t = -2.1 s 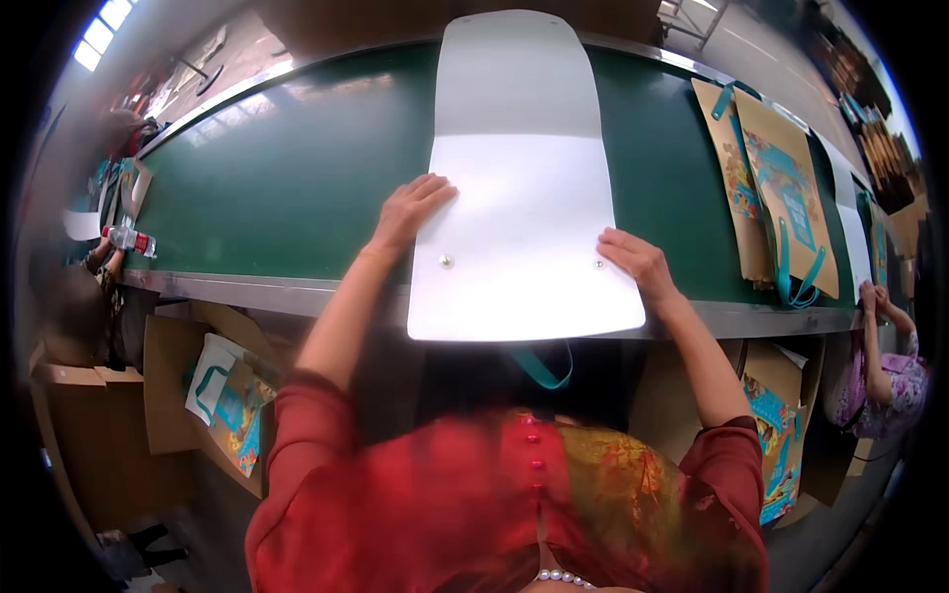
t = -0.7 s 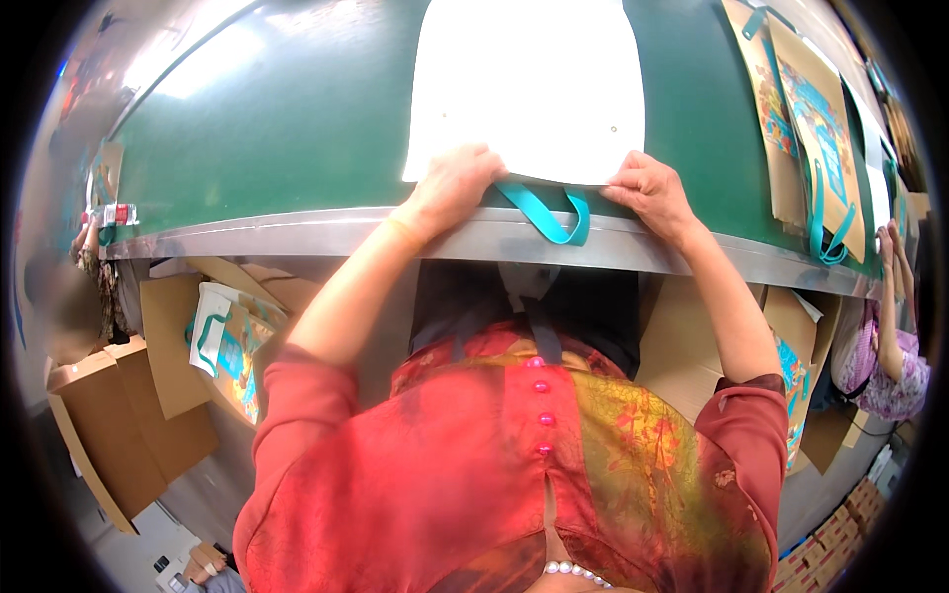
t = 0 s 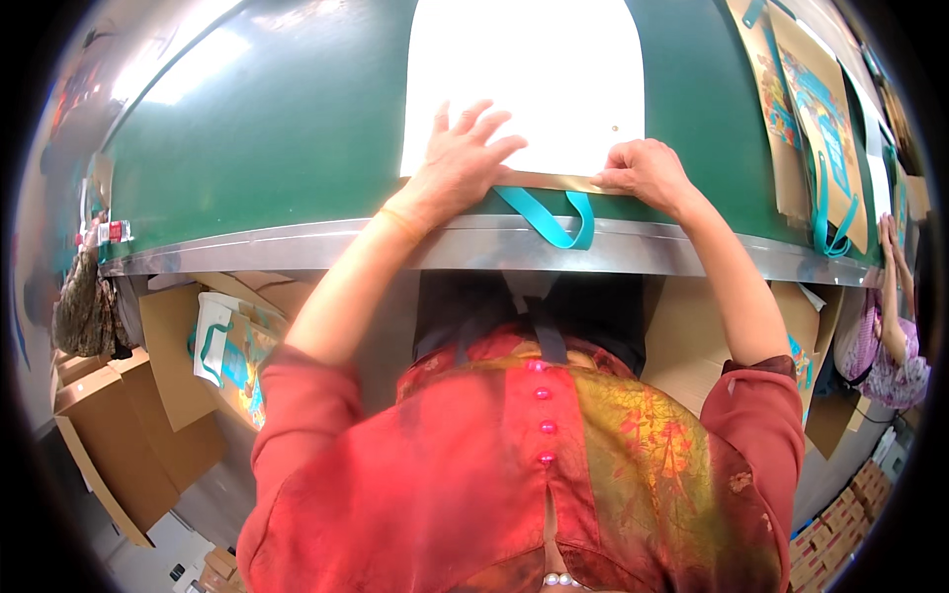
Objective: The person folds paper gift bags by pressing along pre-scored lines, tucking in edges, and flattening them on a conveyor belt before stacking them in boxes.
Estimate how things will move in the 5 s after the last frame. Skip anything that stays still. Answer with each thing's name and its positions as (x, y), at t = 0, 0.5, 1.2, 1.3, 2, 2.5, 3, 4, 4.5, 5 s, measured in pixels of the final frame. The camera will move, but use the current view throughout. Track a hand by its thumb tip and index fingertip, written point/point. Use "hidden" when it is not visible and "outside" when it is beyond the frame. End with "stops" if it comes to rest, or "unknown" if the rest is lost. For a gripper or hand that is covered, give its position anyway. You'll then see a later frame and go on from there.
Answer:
gold and teal paper gift bag with white inside: (526, 82) (527, 81) (525, 80) (527, 76) (534, 50) (521, 76) (519, 89) (522, 96) (517, 53) (518, 34)
left hand: (513, 167)/(518, 142) (557, 174)/(547, 94) (471, 145)/(482, 108) (468, 146)/(481, 110) (465, 171)/(498, 158) (480, 199)/(503, 187) (475, 159)/(490, 145) (501, 161)/(503, 121) (518, 184)/(516, 120) (502, 156)/(508, 114)
right hand: (600, 177)/(614, 178) (556, 165)/(554, 118) (564, 175)/(550, 138) (562, 172)/(550, 135) (597, 186)/(585, 156) (600, 187)/(591, 175) (584, 165)/(582, 160) (577, 143)/(575, 122) (538, 176)/(536, 120) (511, 159)/(525, 108)

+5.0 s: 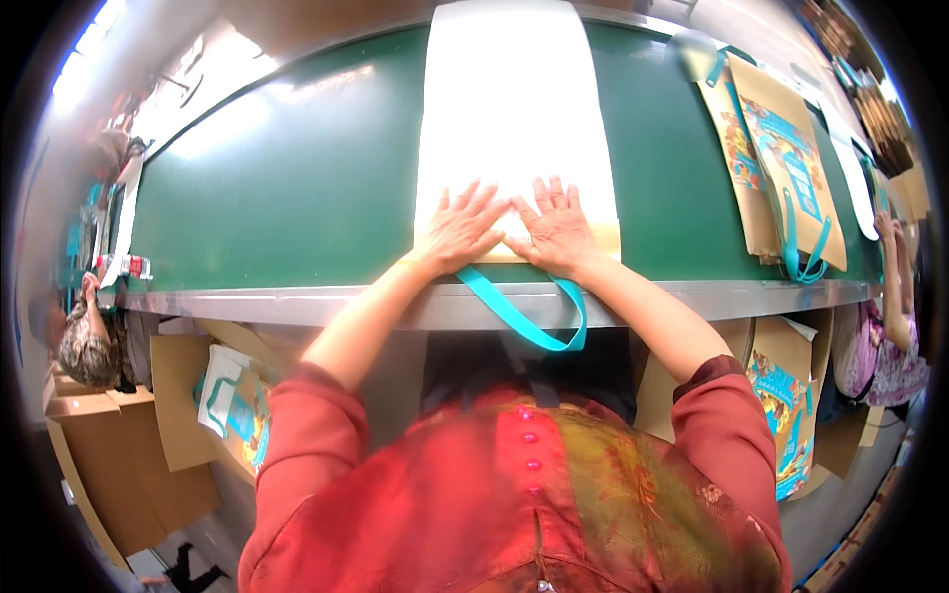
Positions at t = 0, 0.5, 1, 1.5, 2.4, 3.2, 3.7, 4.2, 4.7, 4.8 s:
gold and teal paper gift bag with white inside: (513, 126) (528, 115) (546, 152) (530, 138) (526, 132) (525, 131) (564, 118) (534, 150) (511, 153) (508, 152)
left hand: (501, 234)/(505, 198) (492, 240)/(504, 224) (459, 292)/(491, 274) (461, 102)/(469, 93) (512, 79)/(512, 63) (501, 144)/(487, 112) (474, 119)/(438, 84) (466, 165)/(480, 157) (451, 116)/(433, 83) (501, 202)/(492, 173)
right hand: (508, 238)/(519, 192) (521, 208)/(527, 184) (626, 231)/(610, 214) (607, 227)/(607, 224) (552, 181)/(568, 125) (602, 72)/(619, 72) (672, 88)/(665, 85) (565, 223)/(548, 213) (648, 243)/(645, 234) (633, 238)/(631, 228)

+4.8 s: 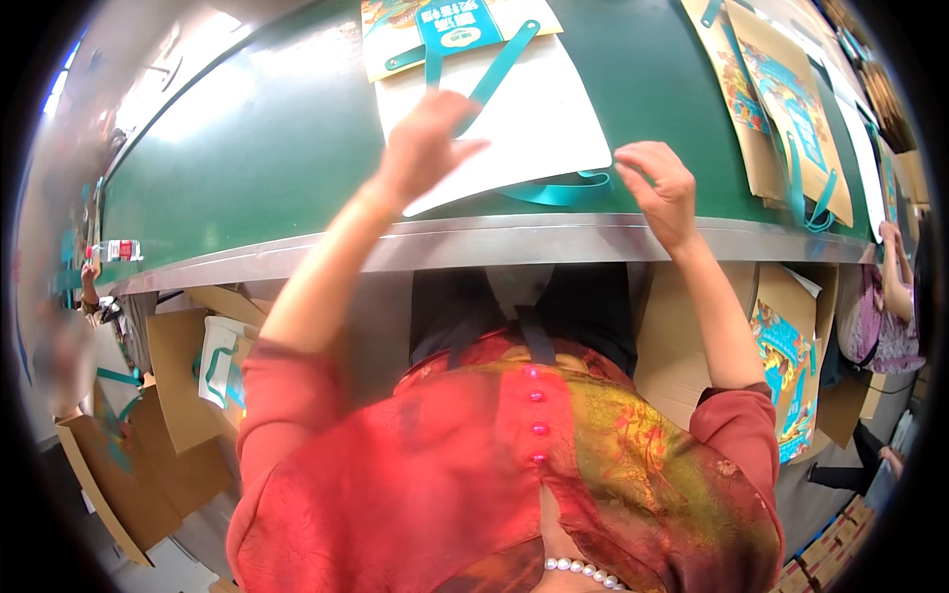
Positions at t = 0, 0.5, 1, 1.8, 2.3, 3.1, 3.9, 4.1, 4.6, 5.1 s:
gold and teal paper gift bag with white inside: (482, 82) (475, 80) (473, 78) (477, 82) (475, 83) (471, 66) (471, 64) (464, 69) (473, 111) (478, 108)
left hand: (478, 134)/(466, 104) (476, 189)/(488, 179) (476, 169)/(472, 167) (490, 169)/(460, 142) (494, 168)/(468, 119) (463, 191)/(462, 172) (459, 183)/(478, 160) (460, 187)/(476, 167) (429, 237)/(438, 219) (438, 170)/(432, 169)
right hand: (623, 168)/(620, 157) (565, 164)/(554, 161) (551, 161)/(548, 160) (568, 145)/(579, 146) (524, 141)/(514, 113) (523, 132)/(526, 108) (542, 161)/(533, 150) (544, 163)/(532, 149) (551, 218)/(550, 215) (526, 162)/(531, 161)

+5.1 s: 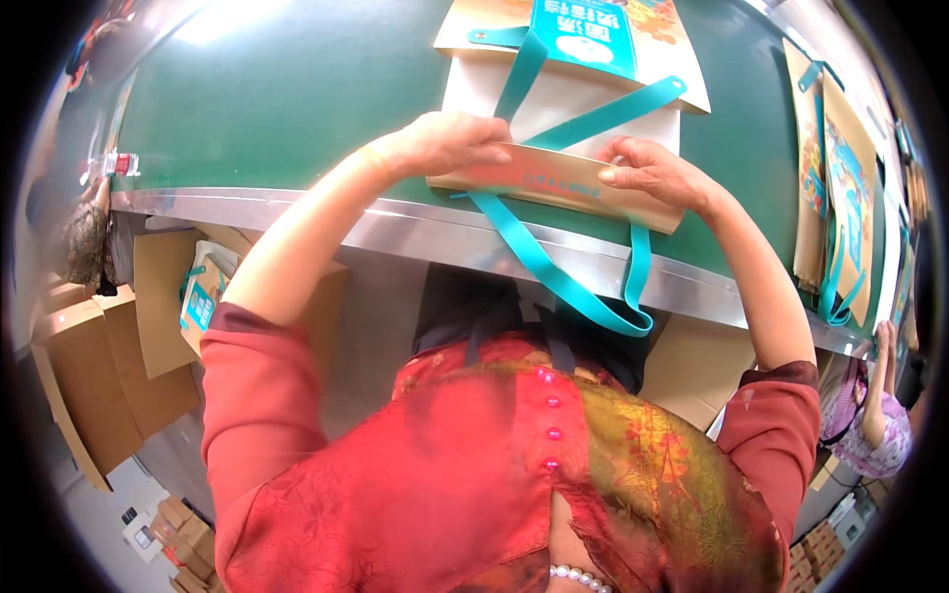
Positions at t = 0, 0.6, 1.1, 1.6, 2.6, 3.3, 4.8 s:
gold and teal paper gift bag with white inside: (566, 96) (569, 96) (571, 98) (571, 86) (580, 75) (583, 68) (587, 71)
left hand: (504, 152)/(495, 147) (497, 150)/(492, 145) (494, 146)/(493, 130) (534, 177)/(537, 128) (493, 145)/(506, 113) (517, 199)/(527, 164) (517, 191)/(561, 173)
right hand: (602, 173)/(603, 169) outside (623, 157)/(628, 154) (612, 158)/(619, 147) (621, 155)/(614, 139) (675, 98)/(701, 98) (660, 245)/(665, 206)

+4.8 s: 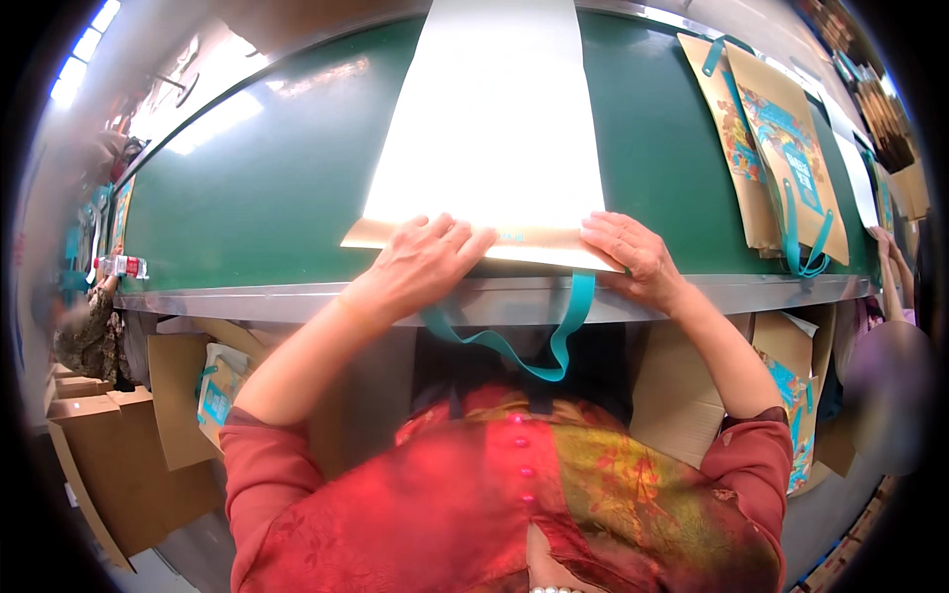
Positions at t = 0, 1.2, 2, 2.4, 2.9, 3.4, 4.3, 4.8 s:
gold and teal paper gift bag with white inside: (489, 141) (507, 160) (514, 132) (508, 120) (508, 118) (504, 111) (528, 95) (725, 184)
left hand: (456, 254)/(486, 231) (428, 245)/(433, 227) (439, 208)/(416, 190) (441, 209)/(417, 184) (512, 198)/(491, 158) (513, 203)/(490, 161) (505, 198)/(487, 154) (429, 120)/(411, 106)
right hand: (600, 268)/(589, 232) (703, 214)/(688, 216) (571, 93)/(600, 85) (531, 202)/(542, 149) (531, 199)/(541, 148) (558, 141)/(566, 120) (580, 62)/(579, 62) (818, 258)/(819, 251)

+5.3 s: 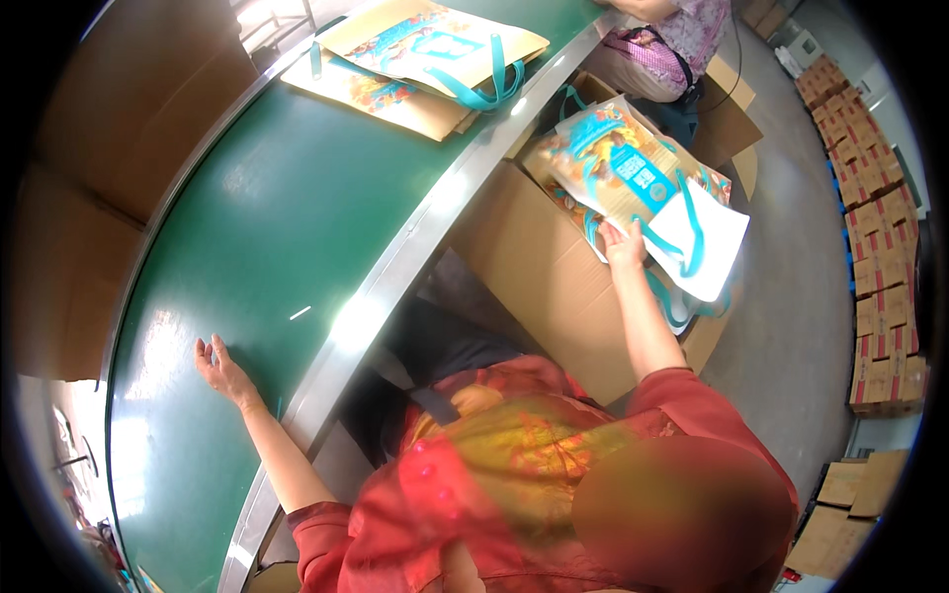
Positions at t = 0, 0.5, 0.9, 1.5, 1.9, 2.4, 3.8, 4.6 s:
gold and teal paper gift bag with white inside: (641, 185) (630, 182) (617, 197) (603, 159) (603, 159) (603, 159) (603, 159) hidden
gold and teal paper gift bag with white inside: hidden hidden hidden (410, 33) (365, 65) (371, 64) (237, 297) (285, 139)
left hand: (211, 337)/(198, 340) (217, 350)/(204, 351) (226, 352)/(210, 351) (233, 350)/(224, 348) (239, 351)/(228, 349) (244, 344)/(232, 341) (204, 346)/(221, 296) (151, 300)/(138, 277)
right hand: (641, 217)/(623, 218) (594, 199)/(590, 203) (584, 222)/(607, 195) (471, 86)/(478, 57) (401, 108)/(415, 78) (361, 109)/(383, 87) (253, 318)/(267, 314) (269, 102)/(258, 85)

